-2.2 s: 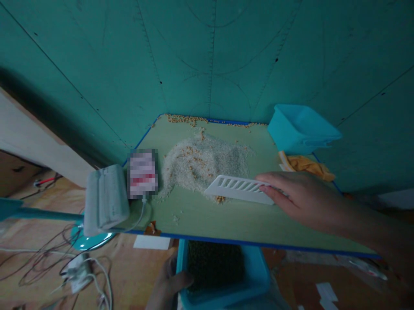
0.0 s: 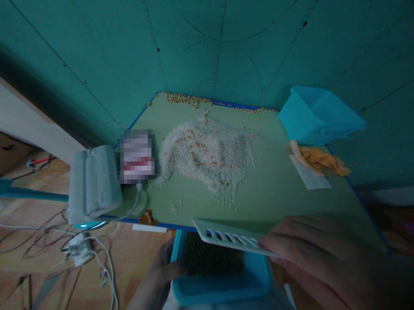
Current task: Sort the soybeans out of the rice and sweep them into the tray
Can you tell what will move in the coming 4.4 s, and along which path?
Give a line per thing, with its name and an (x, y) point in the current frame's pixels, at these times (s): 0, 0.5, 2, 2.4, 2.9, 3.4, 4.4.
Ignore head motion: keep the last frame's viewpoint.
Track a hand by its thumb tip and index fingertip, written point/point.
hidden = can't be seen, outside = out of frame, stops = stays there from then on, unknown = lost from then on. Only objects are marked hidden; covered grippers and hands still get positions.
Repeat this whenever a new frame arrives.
white slotted plastic scraper: (234, 239) (238, 252) (192, 188) (244, 182) (228, 215) (273, 182) (266, 205)
blue plastic tray of beans: (220, 263) (227, 266) (210, 257) (208, 257) (207, 254) (208, 256) (216, 268)
left hand: (188, 272)/(198, 238) (196, 272)/(205, 242) (182, 277)/(181, 251) (181, 279)/(184, 268) (170, 271)/(182, 261) (175, 272)/(183, 254) (175, 289)/(182, 242)
right hand: (289, 249)/(265, 254) (303, 264)/(273, 258) (223, 200)/(208, 197) (275, 198)/(257, 194) (265, 225)/(247, 225) (301, 189)/(289, 183) (297, 215)/(283, 212)

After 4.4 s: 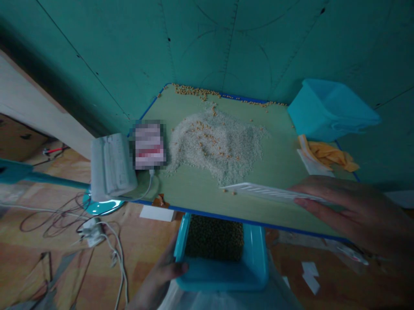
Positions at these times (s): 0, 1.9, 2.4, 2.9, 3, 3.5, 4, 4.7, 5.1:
white slotted plastic scraper: (272, 192) (235, 135) (233, 154) (235, 176) (235, 177) (232, 184) (231, 189) (226, 193) (225, 206)
blue plastic tray of beans: (221, 250) hidden hidden (209, 240) (209, 240) stops
pile of rice and soybeans: (215, 143) (203, 149) (206, 143) (206, 143) (206, 143) (206, 145) stops
right hand: (303, 200)/(288, 198) (241, 127)/(237, 130) (244, 153)/(237, 152) (254, 177)/(243, 176) (256, 178)/(244, 178) (253, 184)/(241, 181) (254, 190)/(240, 188) (247, 196)/(236, 194) (250, 211)/(236, 212)

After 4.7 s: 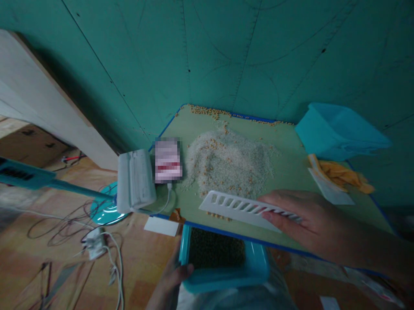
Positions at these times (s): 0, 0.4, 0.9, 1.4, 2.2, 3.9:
white slotted plastic scraper: (246, 210) (246, 224) (271, 189) (285, 197) (284, 212) (315, 190)
right hand: (267, 214)/(255, 212) (271, 230)/(257, 230) (288, 193)/(277, 192) (300, 193)/(290, 191) (300, 211)/(287, 204) (330, 190)/(321, 185)

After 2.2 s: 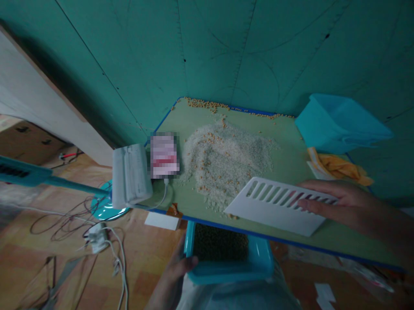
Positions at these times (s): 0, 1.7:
white slotted plastic scraper: (281, 206) (313, 183)
left hand: (193, 258)/(197, 229) (188, 264)/(193, 250)
right hand: (297, 204)/(284, 197) (328, 183)/(320, 178)

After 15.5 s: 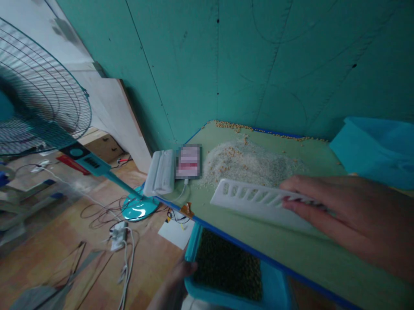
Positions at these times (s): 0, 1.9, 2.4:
white slotted plastic scraper: (265, 205) hidden (244, 201)
blue plastic tray of beans: (234, 272) (211, 254) (205, 250)
left hand: (195, 261)/(206, 246) (174, 253)/(184, 239) (170, 253)/(179, 233)

